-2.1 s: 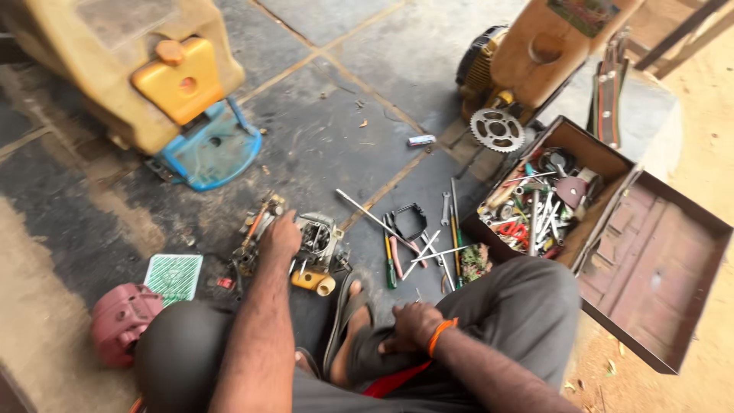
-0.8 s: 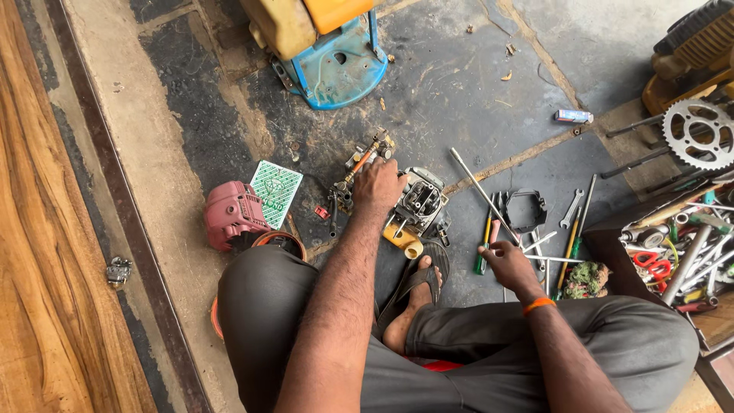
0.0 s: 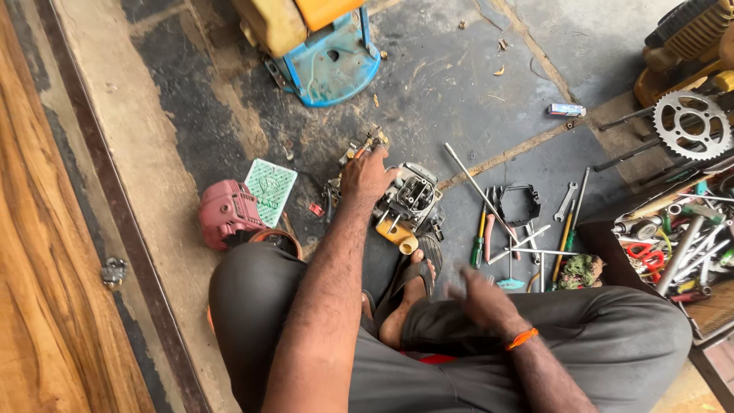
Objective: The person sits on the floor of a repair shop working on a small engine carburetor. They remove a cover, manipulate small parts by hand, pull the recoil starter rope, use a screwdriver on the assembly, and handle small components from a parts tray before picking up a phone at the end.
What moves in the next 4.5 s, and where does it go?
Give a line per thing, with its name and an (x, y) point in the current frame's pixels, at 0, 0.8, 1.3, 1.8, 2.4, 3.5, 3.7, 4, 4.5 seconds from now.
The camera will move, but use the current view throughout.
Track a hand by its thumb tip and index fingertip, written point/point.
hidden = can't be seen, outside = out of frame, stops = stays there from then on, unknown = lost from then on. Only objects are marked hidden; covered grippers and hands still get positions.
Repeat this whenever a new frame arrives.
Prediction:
left hand: (395, 174)/(385, 160) (394, 173)/(385, 176) (389, 168)/(386, 170) (395, 118)/(387, 116) (370, 91)/(386, 103) (381, 78)/(392, 94) (383, 80)/(393, 97) (381, 82)/(388, 98) (382, 82)/(387, 98)
right hand: (438, 287)/(451, 260) (433, 290)/(440, 275) (435, 291)/(442, 275) (421, 194)/(424, 192) (387, 186)/(394, 176) (414, 174)/(420, 167) (409, 179)/(417, 175) stops

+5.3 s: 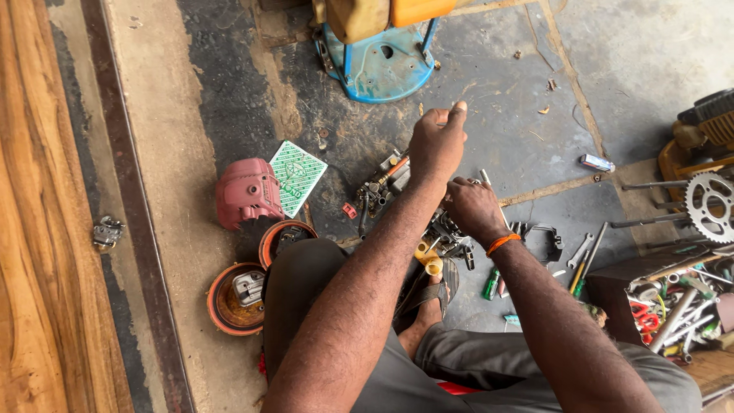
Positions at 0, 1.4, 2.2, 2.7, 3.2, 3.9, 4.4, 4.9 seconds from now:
left hand: (461, 104)/(454, 117) (460, 108)/(452, 120) (452, 111)/(452, 125) stops

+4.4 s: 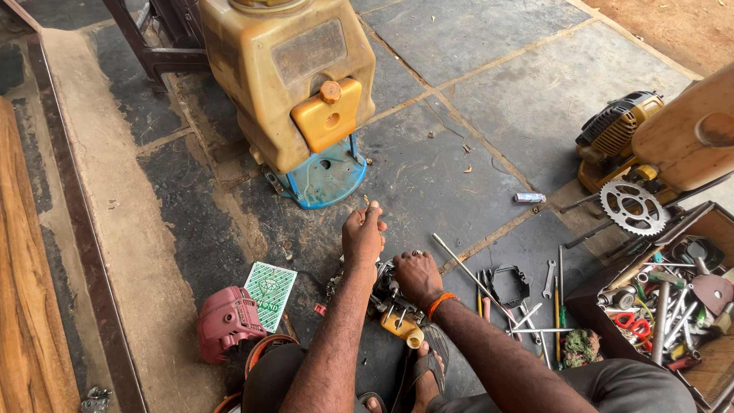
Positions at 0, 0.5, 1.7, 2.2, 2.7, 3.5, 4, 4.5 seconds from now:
white spark plug: hidden hidden hidden hidden hidden (458, 277) (479, 315) (470, 316)
short metal tube socket: hidden hidden hidden hidden hidden (465, 288) (481, 333) (472, 335)
left hand: (373, 205)/(381, 215) (373, 203)/(380, 214) (372, 204)/(380, 215) (373, 205)/(381, 215) (373, 204)/(380, 215) (423, 242)/(425, 241) (476, 319)/(481, 310) (468, 321)/(467, 312)
right hand: (399, 277)/(402, 269) (402, 277)/(397, 272) (398, 276)/(394, 267) (399, 276)/(387, 269) (401, 276)/(396, 270) (472, 288)/(462, 282) (492, 326)/(473, 317) (483, 329)/(458, 320)

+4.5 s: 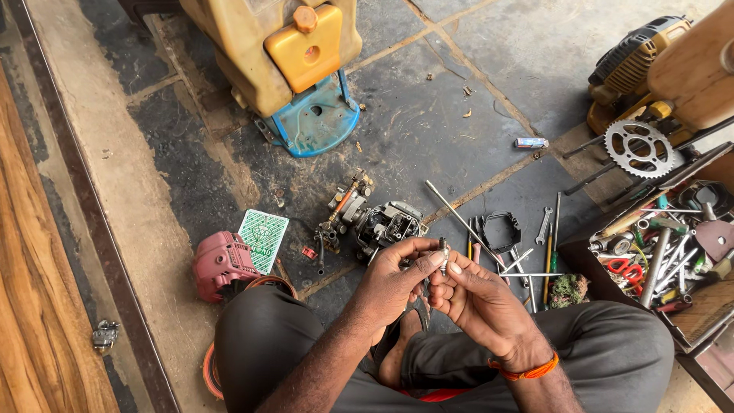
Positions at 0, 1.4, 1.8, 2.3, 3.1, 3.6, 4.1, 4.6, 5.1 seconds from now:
white spark plug: (444, 254) (401, 234) (375, 224) (366, 218) (368, 221) (370, 218) (377, 222) (399, 222) (398, 218)
short metal tube socket: (445, 272) (437, 287) (451, 282) (450, 249) (447, 228) (457, 227) (463, 245) (450, 269) (445, 275)
left hand: (439, 256)/(442, 250) (400, 225)/(404, 227) (368, 210)/(381, 210) (359, 204)/(373, 203) (359, 207)/(375, 207) (360, 203)/(377, 203) (372, 208)/(385, 203) (393, 219)/(406, 204) (398, 220)/(402, 205)
right hand: (456, 265)/(432, 257) (433, 263)/(418, 269) (446, 286)/(449, 273) (459, 239)/(459, 242) (452, 223)/(455, 215) (436, 211)/(432, 200) (476, 241)/(468, 236) (447, 261)/(446, 260) (441, 266)/(443, 265)

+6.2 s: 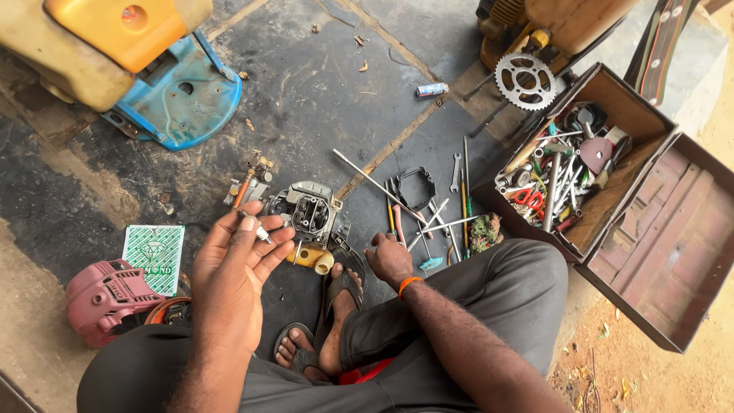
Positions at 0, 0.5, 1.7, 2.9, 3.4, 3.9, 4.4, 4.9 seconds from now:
white spark plug: (259, 231) (258, 230) (178, 257) (255, 269) (219, 295) (169, 333) (93, 389) hidden
green and red rag: (484, 233) (484, 233) (484, 233) (510, 225) (323, 282) (368, 275) (502, 194) (493, 190)
left hand: (247, 220)/(260, 208) (244, 220)/(259, 208) (162, 248)/(170, 236) (255, 237)/(272, 236) (331, 277)/(339, 299) (388, 288)/(380, 289) (42, 353)/(88, 329) (83, 392)/(102, 371)
right hand: (365, 252)/(375, 245) (352, 298)/(351, 269) (401, 332)/(401, 315) (559, 231)/(548, 219) (380, 306)/(368, 270) (383, 279)/(381, 254) (517, 183)/(504, 190) (475, 189)/(470, 194)

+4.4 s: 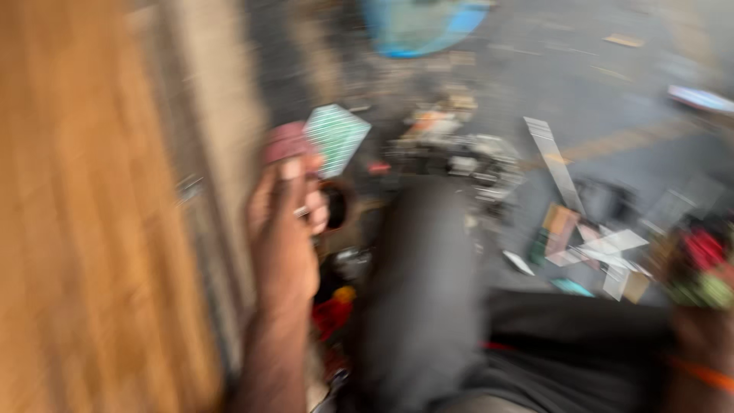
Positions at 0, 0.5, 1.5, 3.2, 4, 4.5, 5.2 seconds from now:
white spark plug: (302, 211) hidden hidden hidden (461, 181) (508, 196) (535, 210)
green and red rag: (697, 264) (686, 254) (596, 271) stops
small green screwdriver: hidden hidden (607, 199) (638, 189) (540, 231) (559, 249) (569, 238)
left hand: (289, 167)/(314, 167) (269, 209)/(281, 203) (289, 283)/(288, 276) unknown
right hand: outside/(721, 262) (677, 240)/(664, 242) (584, 229)/(601, 200) (624, 193)/(625, 198) (538, 237)/(540, 226) (568, 245)/(540, 231) (571, 258)/(561, 239)

